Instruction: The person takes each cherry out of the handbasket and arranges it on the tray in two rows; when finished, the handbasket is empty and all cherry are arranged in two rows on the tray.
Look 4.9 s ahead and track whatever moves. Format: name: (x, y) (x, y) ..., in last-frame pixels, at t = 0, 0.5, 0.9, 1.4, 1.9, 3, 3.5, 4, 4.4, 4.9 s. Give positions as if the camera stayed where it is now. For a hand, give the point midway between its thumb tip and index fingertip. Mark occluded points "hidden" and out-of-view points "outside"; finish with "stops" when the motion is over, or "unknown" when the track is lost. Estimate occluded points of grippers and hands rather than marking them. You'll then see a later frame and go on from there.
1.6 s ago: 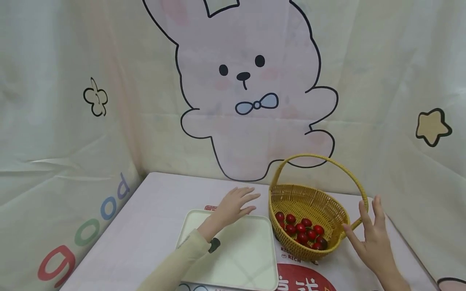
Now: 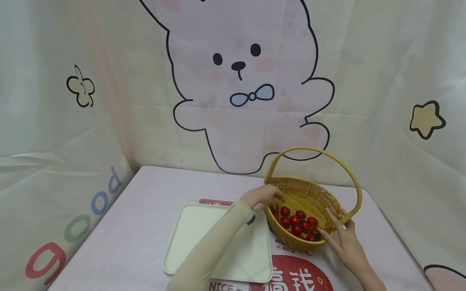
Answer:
dark red cherry: (275, 209) (275, 209) (275, 210) (279, 206) (279, 204) (278, 200) (266, 201) (258, 205) (252, 210) (250, 218)
left hand: (285, 206) (282, 210) (283, 211) (285, 208) (285, 207) (284, 204) (274, 203) (265, 207) (260, 211) (256, 220)

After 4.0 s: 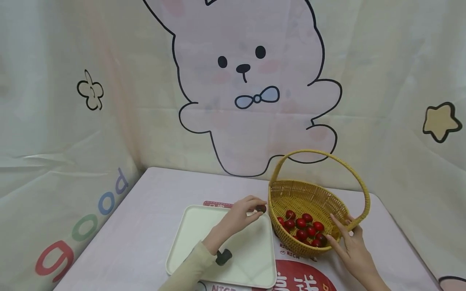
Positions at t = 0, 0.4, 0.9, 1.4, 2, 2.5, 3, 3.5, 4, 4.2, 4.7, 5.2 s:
dark red cherry: (261, 209) (255, 213) (253, 221) (253, 227) stops
left hand: (268, 210) (264, 215) (259, 224) (260, 231) (260, 229) (260, 225) (261, 225) (265, 225) (287, 232) (295, 233) (315, 233) (329, 233)
right hand: (334, 226) (333, 227) (334, 227) (333, 227) (333, 227) (339, 228) (351, 215) (357, 215) stops

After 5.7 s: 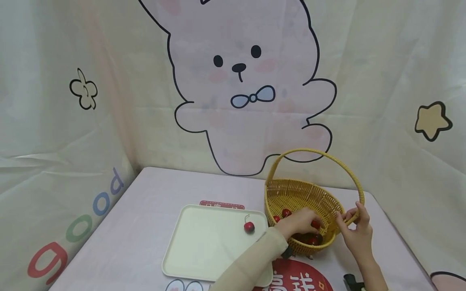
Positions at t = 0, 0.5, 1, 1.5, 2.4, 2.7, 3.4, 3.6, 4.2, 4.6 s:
red cherry: (315, 224) (316, 224) (313, 222) (313, 220) (312, 218) (308, 217) (291, 216) (286, 214) (264, 209) (251, 209)
left hand: (327, 232) (327, 233) (321, 229) (323, 226) (322, 220) (316, 219) (299, 219) (291, 218) (271, 211) (259, 211)

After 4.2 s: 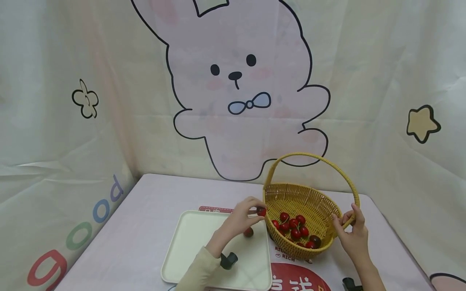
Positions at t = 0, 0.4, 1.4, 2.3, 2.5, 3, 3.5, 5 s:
red cherry: (261, 212) (249, 212) (236, 220) (237, 228) (238, 228) (239, 229) (239, 228) hidden
left hand: (269, 214) (257, 215) (244, 223) (243, 231) (243, 231) (247, 232) (250, 232) (262, 227)

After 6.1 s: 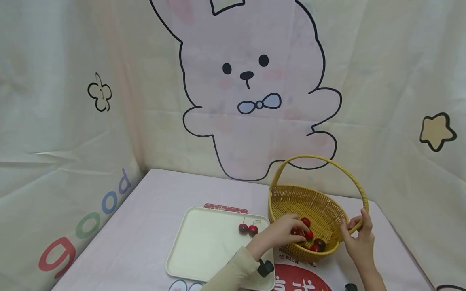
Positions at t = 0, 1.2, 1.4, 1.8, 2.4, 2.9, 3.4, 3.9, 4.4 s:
dark maroon cherry: (320, 244) (321, 244) (321, 244) (320, 241) (322, 234) (310, 228) (291, 225) (269, 218) (252, 214)
left hand: (311, 238) (328, 244) (328, 245) (328, 246) (329, 238) (318, 231) (297, 228) (275, 221) (257, 217)

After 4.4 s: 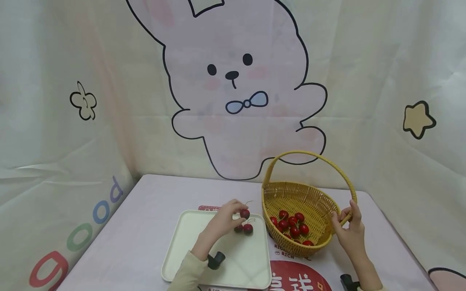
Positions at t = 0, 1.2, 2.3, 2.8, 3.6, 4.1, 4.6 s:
dark maroon cherry: (245, 213) (228, 223) stops
left hand: (250, 216) (233, 225) (233, 226) (232, 226) (232, 227) (232, 227) (236, 224)

